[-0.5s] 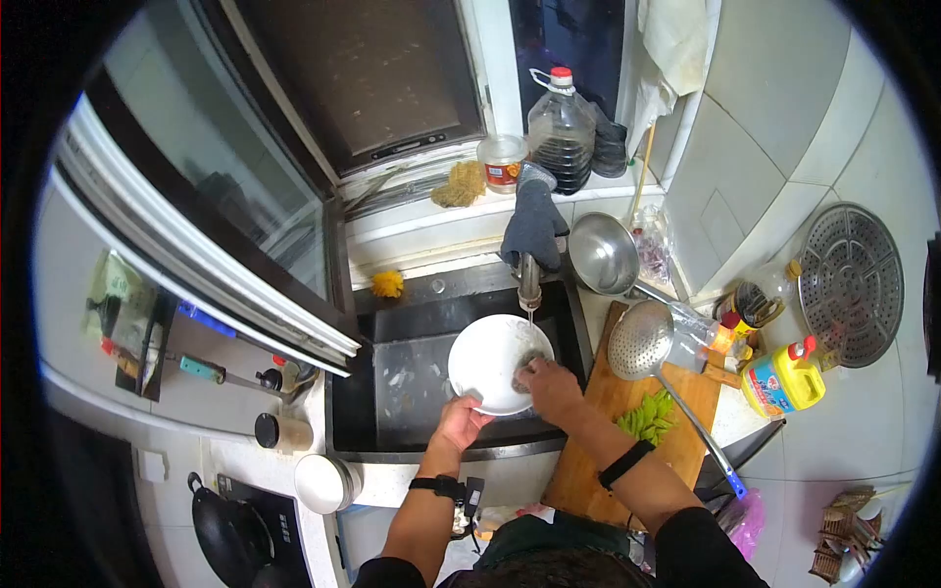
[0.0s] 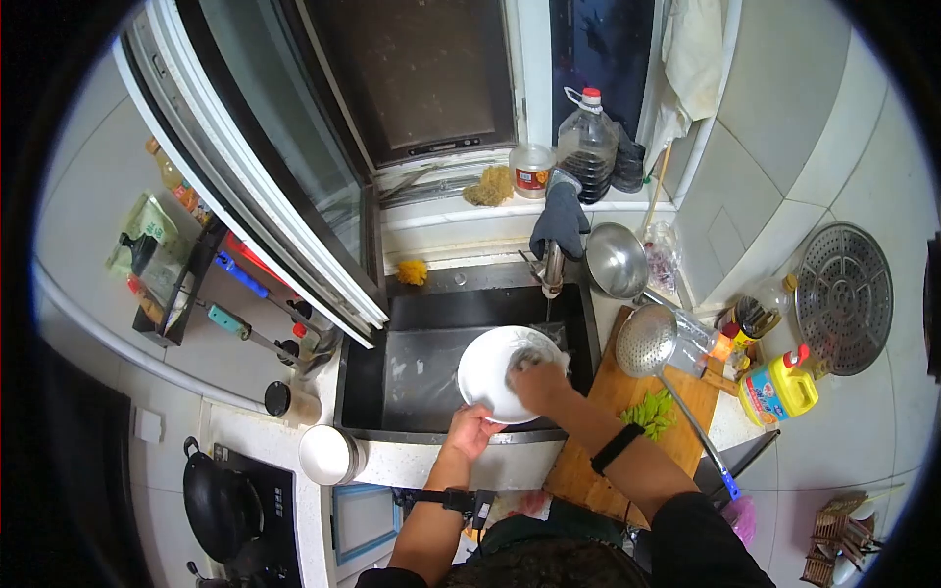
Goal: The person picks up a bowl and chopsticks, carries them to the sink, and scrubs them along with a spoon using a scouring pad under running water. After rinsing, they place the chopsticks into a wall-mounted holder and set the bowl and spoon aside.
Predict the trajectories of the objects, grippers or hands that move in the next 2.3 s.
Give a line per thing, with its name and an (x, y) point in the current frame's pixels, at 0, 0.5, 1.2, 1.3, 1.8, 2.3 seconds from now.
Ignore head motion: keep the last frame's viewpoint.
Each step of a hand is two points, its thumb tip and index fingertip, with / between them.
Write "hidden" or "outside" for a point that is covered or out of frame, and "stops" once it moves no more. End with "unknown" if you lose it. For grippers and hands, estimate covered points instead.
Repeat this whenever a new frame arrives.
white bowl: (509, 373) (522, 367) (488, 353) (496, 352) (527, 353) (529, 364)
gray scouring pad: (523, 362) (480, 363) (518, 371) (509, 371) (549, 359) hidden
left hand: (489, 410)/(493, 395) (497, 407)/(501, 392) (475, 391)/(475, 378) (482, 388)/(484, 377) (503, 369)/(507, 364) (502, 363)/(498, 358)
right hand: (520, 389)/(514, 379) (481, 385)/(476, 372) (524, 392)/(518, 383) (515, 396)/(506, 388) (542, 377)/(543, 370) (517, 364)/(508, 344)

